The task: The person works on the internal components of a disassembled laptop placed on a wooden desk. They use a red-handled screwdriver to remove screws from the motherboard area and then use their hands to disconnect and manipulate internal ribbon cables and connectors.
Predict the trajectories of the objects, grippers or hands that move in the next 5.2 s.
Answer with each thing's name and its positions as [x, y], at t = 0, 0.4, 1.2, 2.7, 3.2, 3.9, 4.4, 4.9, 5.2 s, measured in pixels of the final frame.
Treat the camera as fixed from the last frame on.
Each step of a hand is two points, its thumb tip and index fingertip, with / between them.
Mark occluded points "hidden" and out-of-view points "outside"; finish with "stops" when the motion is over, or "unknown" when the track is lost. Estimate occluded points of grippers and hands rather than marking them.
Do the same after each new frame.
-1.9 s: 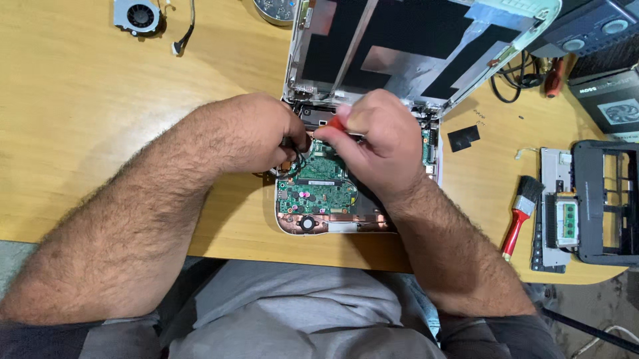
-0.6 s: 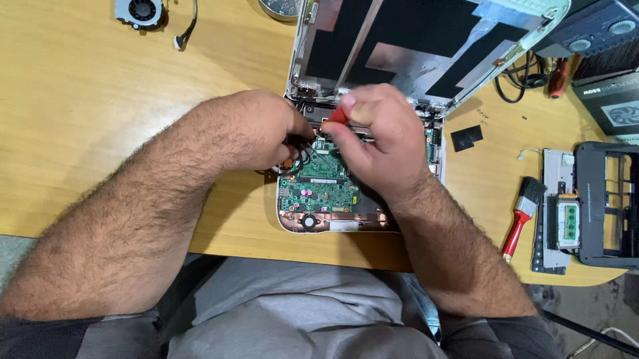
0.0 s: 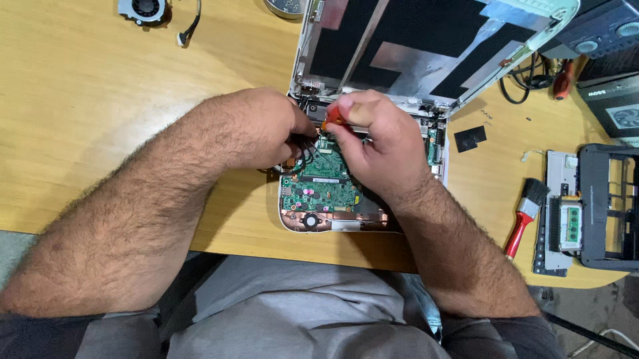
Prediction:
orange-red screwdriver: [334, 115] [336, 117] [539, 130] [461, 148] stops
black internal laptop cable bundle: [305, 155] [304, 154] [315, 146] [347, 128] [339, 130] [332, 136] stops
left hand: [296, 155]/[302, 144] [296, 150]/[302, 142] [308, 142]/[314, 131] [308, 135]/[329, 124] [318, 127]/[323, 120] [315, 153]/[314, 143] [315, 153]/[318, 145] stops
right hand: [329, 123]/[342, 110] [328, 124]/[345, 115] [529, 127]/[572, 119] [364, 180]/[355, 164] [354, 153]/[365, 153] [334, 157]/[340, 155] [336, 158]/[339, 153] stops

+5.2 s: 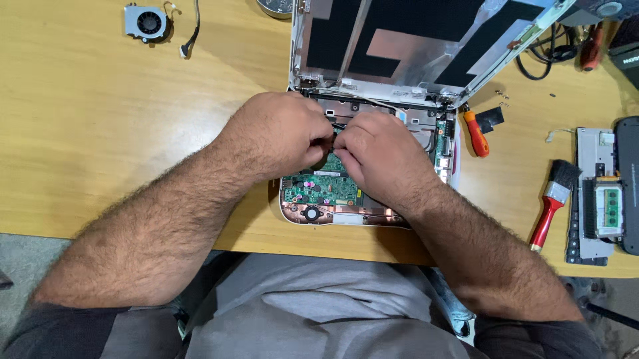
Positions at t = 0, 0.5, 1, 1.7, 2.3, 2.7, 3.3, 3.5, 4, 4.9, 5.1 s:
black internal laptop cable bundle: [336, 128] [339, 129] [328, 124] [329, 129] [334, 130] [333, 129] [323, 124] [321, 125] [328, 129] stops
left hand: [321, 146]/[322, 142] [319, 146]/[317, 143] [305, 143]/[302, 137] [307, 144]/[309, 140] [317, 145]/[316, 141] [316, 146]/[314, 140] [293, 134]/[298, 137] [297, 148]/[296, 142] [297, 145]/[296, 148] [315, 140]/[307, 136] [319, 142]/[314, 139]

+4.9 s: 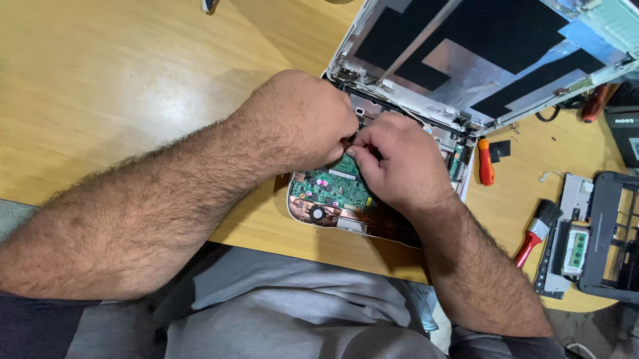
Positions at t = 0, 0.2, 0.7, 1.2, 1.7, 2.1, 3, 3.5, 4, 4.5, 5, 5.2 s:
black internal laptop cable bundle: [357, 131] [357, 130] [354, 130] [357, 132] [363, 136] [361, 136] [345, 121] [339, 118] stops
left hand: [337, 138]/[327, 131] [341, 141]/[335, 136] [342, 139]/[330, 137] [336, 133]/[334, 121] [345, 128]/[356, 124] [347, 129]/[352, 122] [312, 94]/[313, 90] [307, 136]/[314, 109] [303, 143]/[318, 104] stops
right hand: [353, 152]/[359, 151] [358, 150]/[366, 152] [356, 150]/[361, 147] [372, 157]/[366, 155] [381, 160]/[381, 140] [373, 151]/[372, 126] [361, 146]/[362, 144] [355, 141]/[354, 138] [357, 142]/[355, 139] [352, 143]/[351, 138] stops

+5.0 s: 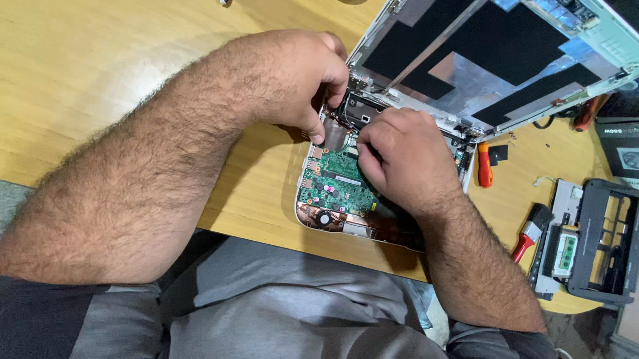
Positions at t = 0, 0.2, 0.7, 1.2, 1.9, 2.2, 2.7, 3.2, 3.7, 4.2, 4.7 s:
black internal laptop cable bundle: [345, 126] [346, 125] [344, 124] [340, 122] [366, 132] [372, 138] [372, 140] [370, 137] [371, 138] [378, 137] [373, 135]
left hand: [313, 149]/[327, 108] [313, 148]/[327, 107] [311, 147]/[329, 106] [312, 148]/[329, 107] [326, 142]/[330, 101] [341, 146]/[356, 117] [354, 134]/[351, 124] [356, 115]/[363, 109] [350, 129]/[375, 118] [333, 122]/[355, 119] [333, 138]/[378, 115]
right hand: [359, 143]/[365, 143] [358, 145]/[364, 142] [356, 142]/[365, 140] [355, 151]/[367, 141] [424, 143]/[422, 135] [398, 164]/[400, 144] [393, 158]/[398, 156] [378, 161]/[379, 138] [402, 145]/[399, 130] [461, 154]/[439, 144] [455, 155]/[445, 148]

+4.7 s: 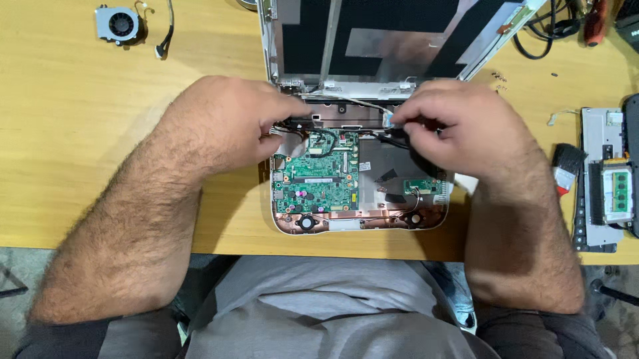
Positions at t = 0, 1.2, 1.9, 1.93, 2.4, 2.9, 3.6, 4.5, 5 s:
black internal laptop cable bundle: [318, 131] [319, 136] [321, 140] [321, 140] [321, 137] [321, 138] [322, 139] [316, 138] [304, 139]
left hand: [283, 145]/[321, 110] [283, 125]/[284, 128] [292, 139]/[292, 128] [292, 138]/[293, 128] [291, 136]/[294, 127] [294, 137]/[292, 128] [291, 137]/[292, 130] [286, 136]/[291, 127] [279, 131]/[278, 127]
right hand: [408, 125]/[396, 121] [397, 108]/[378, 100] [351, 144]/[342, 132] [351, 143]/[345, 133] [355, 150]/[349, 141] [350, 151]/[353, 144] [350, 149]/[354, 144] [357, 147]/[345, 138] [354, 133]/[348, 133]

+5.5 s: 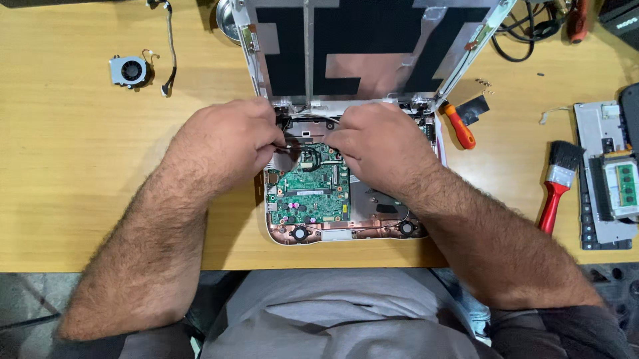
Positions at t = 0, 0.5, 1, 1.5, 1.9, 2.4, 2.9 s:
left hand: [273, 148]/[270, 142] [276, 147]/[273, 142] [275, 146]/[272, 143] [279, 148]/[279, 141] [284, 150]/[277, 139] [288, 153]/[278, 141] [278, 140]/[272, 144]
right hand: [337, 143]/[331, 142] [344, 141]/[337, 144] [341, 140]/[337, 142] [357, 143]/[352, 145] [357, 144]/[357, 144] [353, 150]/[363, 149] [340, 148]/[343, 141]

